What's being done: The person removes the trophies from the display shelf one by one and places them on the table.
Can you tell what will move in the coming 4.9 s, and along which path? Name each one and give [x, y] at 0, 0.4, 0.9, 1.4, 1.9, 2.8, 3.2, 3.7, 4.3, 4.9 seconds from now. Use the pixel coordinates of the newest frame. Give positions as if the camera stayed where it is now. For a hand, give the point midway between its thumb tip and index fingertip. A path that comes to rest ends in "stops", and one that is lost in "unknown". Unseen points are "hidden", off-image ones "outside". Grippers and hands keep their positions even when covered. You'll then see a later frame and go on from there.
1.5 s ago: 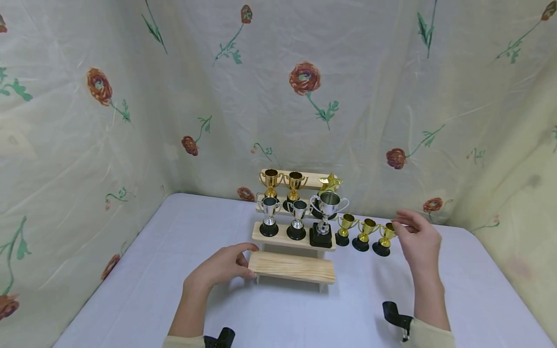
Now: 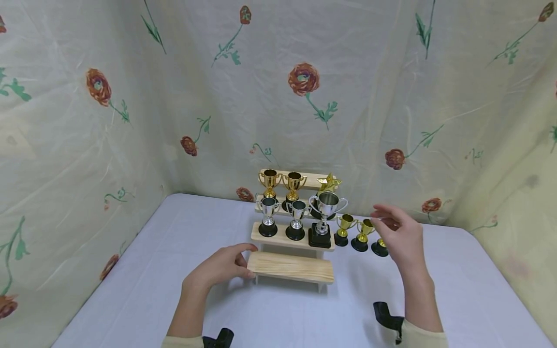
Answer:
large silver trophy with square base: [323, 219] [323, 219] [323, 219] [323, 219] [323, 219] [324, 222] [334, 224] [347, 227] [360, 226] [361, 227]
right hand: [377, 209] [370, 209] [365, 207] [360, 205] [352, 204] [349, 206] [357, 205] [370, 204] [383, 204] [383, 206]

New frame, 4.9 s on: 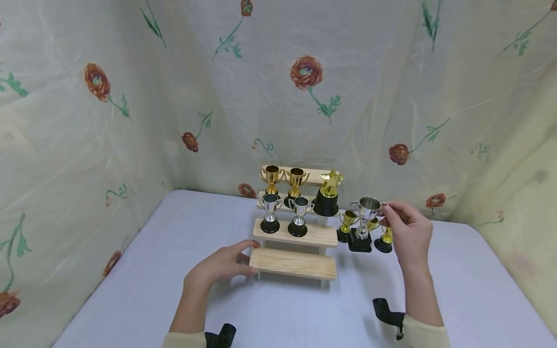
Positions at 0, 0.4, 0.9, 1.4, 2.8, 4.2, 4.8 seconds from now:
large silver trophy with square base: [364, 224] [359, 227] [357, 231] [355, 234] [351, 239] [342, 246] [342, 246]
right hand: [387, 202] [381, 205] [379, 209] [375, 215] [372, 221] [376, 214] [371, 208]

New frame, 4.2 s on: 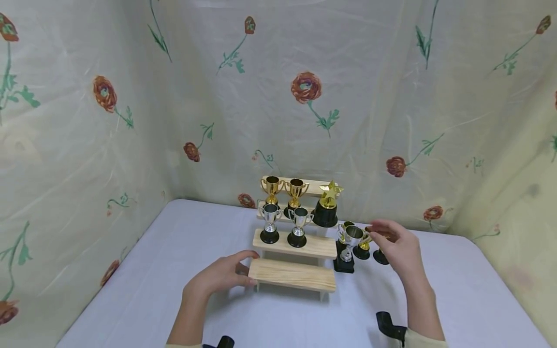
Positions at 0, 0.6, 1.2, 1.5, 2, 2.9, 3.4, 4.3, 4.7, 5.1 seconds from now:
small silver trophy with round base: [298, 227] [298, 227] [298, 227] [298, 227] [298, 227] [299, 229] [308, 232] [347, 232] [369, 235] [371, 236]
right hand: [375, 224] [369, 218] [349, 220] [339, 219] [326, 219] [316, 218] [325, 219] [366, 216] [387, 216] [389, 220]

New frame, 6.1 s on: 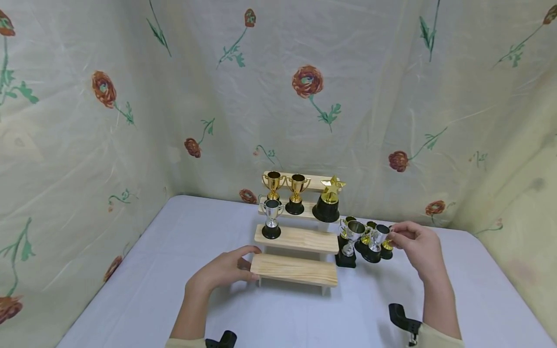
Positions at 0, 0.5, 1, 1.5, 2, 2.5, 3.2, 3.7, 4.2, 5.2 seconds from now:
small silver trophy with round base: [376, 243] [372, 247] [368, 252] stops
right hand: [392, 228] [388, 232] [383, 237] [384, 239] [382, 239] [384, 238] [383, 239] [388, 232] [384, 225] [344, 219]

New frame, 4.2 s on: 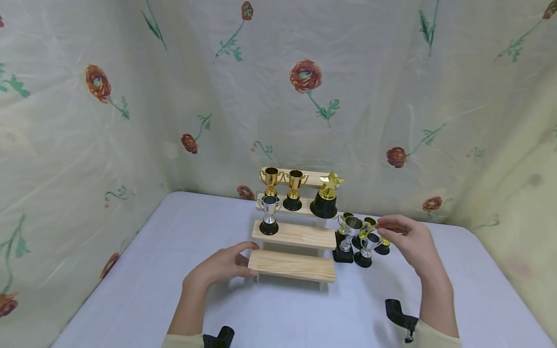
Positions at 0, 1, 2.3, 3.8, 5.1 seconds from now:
small silver trophy with round base: [269, 216] [269, 216] [269, 216] [270, 216] [302, 220]
right hand: [381, 221] [341, 216] [304, 212] [289, 202] [320, 201]

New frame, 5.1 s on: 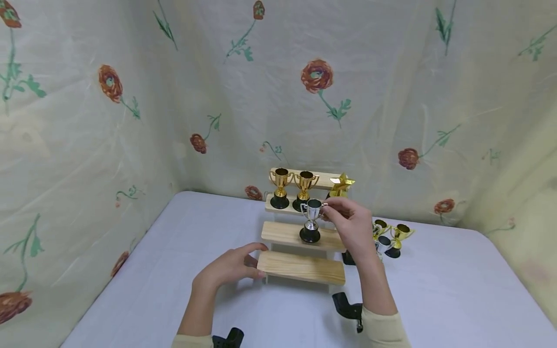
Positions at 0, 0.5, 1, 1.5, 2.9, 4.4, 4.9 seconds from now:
small silver trophy with round base: [312, 221] [334, 219] [352, 223] [371, 228] [406, 244] [405, 257] [405, 257]
right hand: [330, 203] [354, 202] [373, 207] [391, 212] [424, 229] [421, 241] [423, 241]

